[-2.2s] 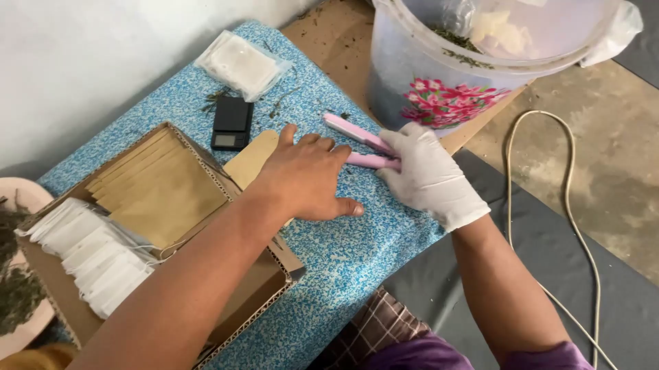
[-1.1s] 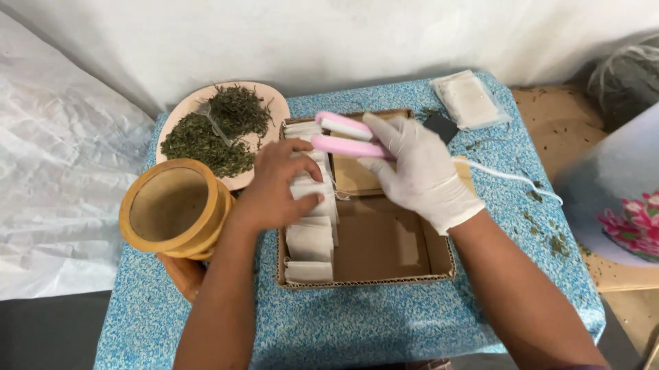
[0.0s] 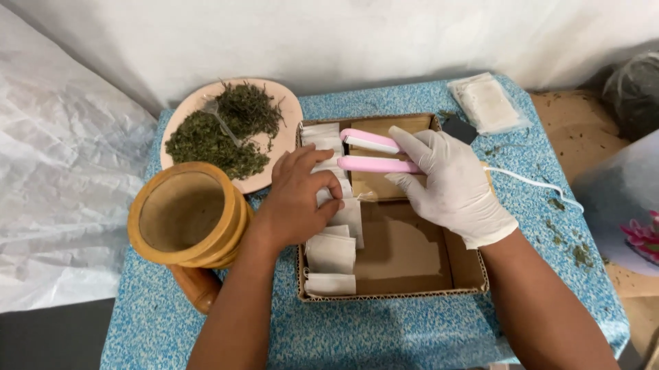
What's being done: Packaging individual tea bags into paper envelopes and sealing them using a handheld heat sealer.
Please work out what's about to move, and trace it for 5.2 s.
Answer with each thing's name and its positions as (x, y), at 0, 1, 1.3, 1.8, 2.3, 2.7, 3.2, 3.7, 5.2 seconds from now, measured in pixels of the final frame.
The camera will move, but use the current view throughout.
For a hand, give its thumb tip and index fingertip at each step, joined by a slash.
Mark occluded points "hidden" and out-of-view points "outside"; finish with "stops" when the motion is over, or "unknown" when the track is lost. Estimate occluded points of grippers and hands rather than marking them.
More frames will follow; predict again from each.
white tea bag with string: (346, 219) (346, 208) (344, 202) (348, 193) (352, 188) (352, 172) (356, 179) (359, 181) (369, 180)
left hand: (338, 205)/(335, 202) (331, 192)/(338, 178) (329, 186)/(333, 166) (331, 172)/(319, 154) (342, 185)/(313, 154) (342, 183)/(326, 155) (337, 172)/(333, 146) (345, 175)/(333, 136) (359, 186)/(354, 140)
right hand: (391, 176)/(391, 135) (391, 179)/(393, 139) (391, 180)/(392, 139) (387, 184)/(385, 145) (389, 181)/(379, 150) (390, 170)/(382, 139) (392, 174)/(386, 141) (390, 177)/(382, 147) (399, 173)/(390, 141)

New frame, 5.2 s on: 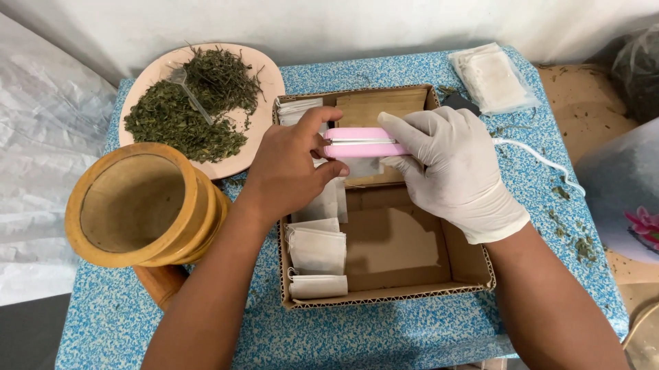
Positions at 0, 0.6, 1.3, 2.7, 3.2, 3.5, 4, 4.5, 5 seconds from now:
pink handheld heat sealer: (399, 143) (404, 142) (407, 144) (407, 144) (410, 149) (412, 148) stops
white tea bag with string: (358, 164) (360, 159) (360, 161) (367, 161) (372, 166) stops
left hand: (347, 170)/(341, 116) (348, 168)/(342, 117) (334, 160)/(335, 124) (367, 159)/(357, 133) (368, 161)/(360, 140) (369, 160)/(363, 139) (370, 155)/(362, 143) (368, 159)/(369, 133) (364, 159)/(365, 128)
right hand: (393, 156)/(383, 117) (385, 153)/(385, 118) (391, 156)/(389, 122) (386, 154)/(392, 124) (388, 156)/(398, 131) (391, 154)/(401, 132) (392, 152)/(402, 129) (389, 151)/(404, 128) (393, 150)/(398, 123)

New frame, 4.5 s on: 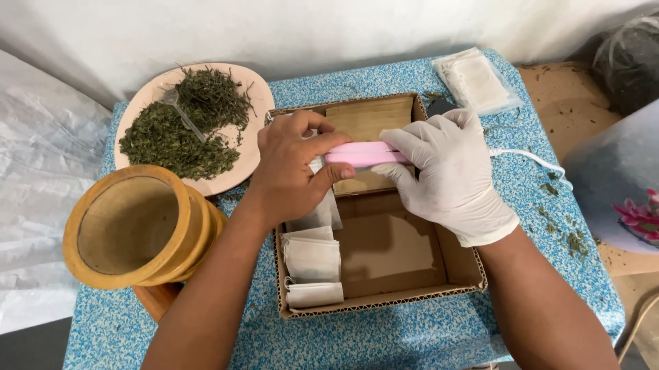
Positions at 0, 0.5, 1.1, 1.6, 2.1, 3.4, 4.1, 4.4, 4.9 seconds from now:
pink handheld heat sealer: (398, 153) (397, 151) (395, 153) (398, 156) (396, 156) (395, 154) (393, 151) (393, 151) (370, 141)
white tea bag with string: (360, 170) (360, 170) (359, 170) (361, 176) (360, 175) (357, 173) (356, 171) (357, 172) (335, 163)
left hand: (353, 168)/(354, 143) (350, 169)/(350, 138) (348, 171)/(349, 142) (351, 174)/(348, 149) (351, 173)/(348, 148) (350, 171)/(346, 147) (349, 168)/(344, 143) (350, 168)/(344, 143) (331, 158)/(320, 137)
right hand: (373, 159)/(386, 137) (378, 158)/(380, 133) (378, 165)/(373, 124) (363, 187)/(364, 126) (369, 179)/(368, 132) (367, 171)/(371, 132) (372, 168)/(374, 130) (374, 167)/(375, 130) (349, 160)/(350, 128)

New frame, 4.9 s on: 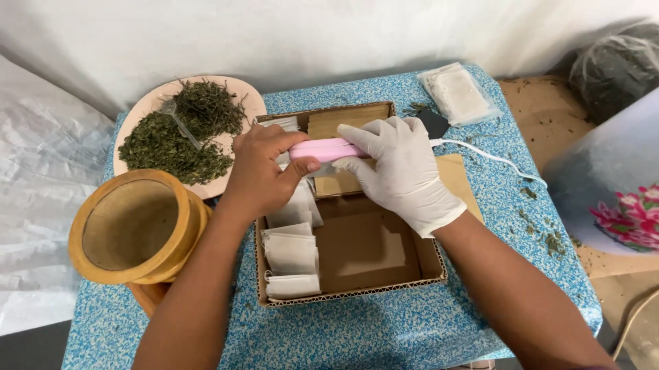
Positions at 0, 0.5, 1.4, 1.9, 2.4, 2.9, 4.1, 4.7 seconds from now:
pink handheld heat sealer: (357, 148) (358, 152) (365, 152) (365, 151) (365, 152) (368, 157) stops
left hand: (322, 164)/(312, 144) (320, 168)/(310, 154) (325, 170)/(314, 155) (325, 169)/(314, 150) (328, 171)/(316, 153) stops
right hand: (339, 166)/(339, 136) (340, 169)/(338, 139) (346, 168)/(342, 138) (344, 169)/(344, 139) (347, 169)/(345, 139) (346, 171)/(350, 148) stops

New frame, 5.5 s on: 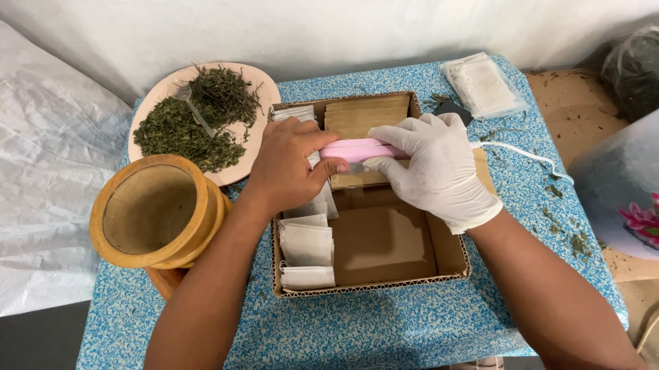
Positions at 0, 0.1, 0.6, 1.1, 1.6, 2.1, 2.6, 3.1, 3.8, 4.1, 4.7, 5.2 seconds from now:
right hand: (368, 162)/(372, 138) (368, 162)/(373, 138) (369, 163)/(370, 136) (369, 163)/(370, 136) (367, 163)/(371, 140) (365, 164)/(373, 144) (365, 165)/(373, 146) (364, 165)/(371, 148) (364, 166)/(374, 154) (364, 166)/(376, 154) (364, 166)/(375, 156) (365, 165)/(379, 148)

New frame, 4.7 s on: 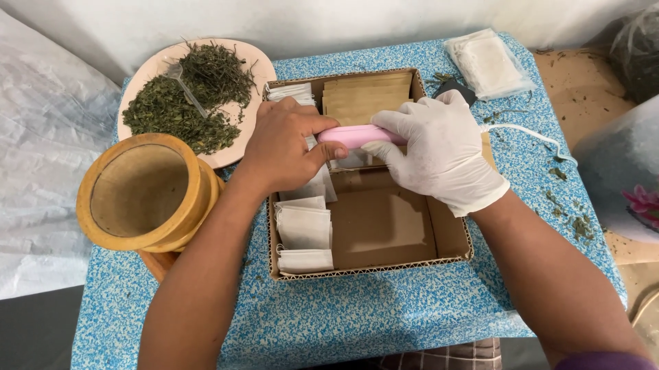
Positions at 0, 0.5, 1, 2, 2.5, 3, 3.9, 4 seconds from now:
pink handheld heat sealer: (392, 135) (394, 132) (404, 109) (522, 141) (575, 188) (562, 206) (555, 202) (555, 202)
white tea bag with string: (354, 158) (356, 158) (371, 153) stops
brown paper envelope: (488, 154) (488, 154) (488, 154) (488, 154) (488, 154) (497, 177) (517, 138) (527, 130)
left hand: (350, 149)/(338, 138) (350, 146)/(344, 123) (354, 147)/(337, 66) (462, 136)/(479, 70) (534, 176)/(575, 114) (487, 193)/(506, 124) (503, 132)/(512, 105) (507, 118)/(518, 93)
right hand: (364, 145)/(376, 135) (366, 145)/(380, 127) (377, 123)/(392, 88) (486, 148)/(511, 100) (555, 190)/(590, 167) (533, 195)/(584, 183) (503, 175)/(533, 147) (519, 161)/(534, 145)

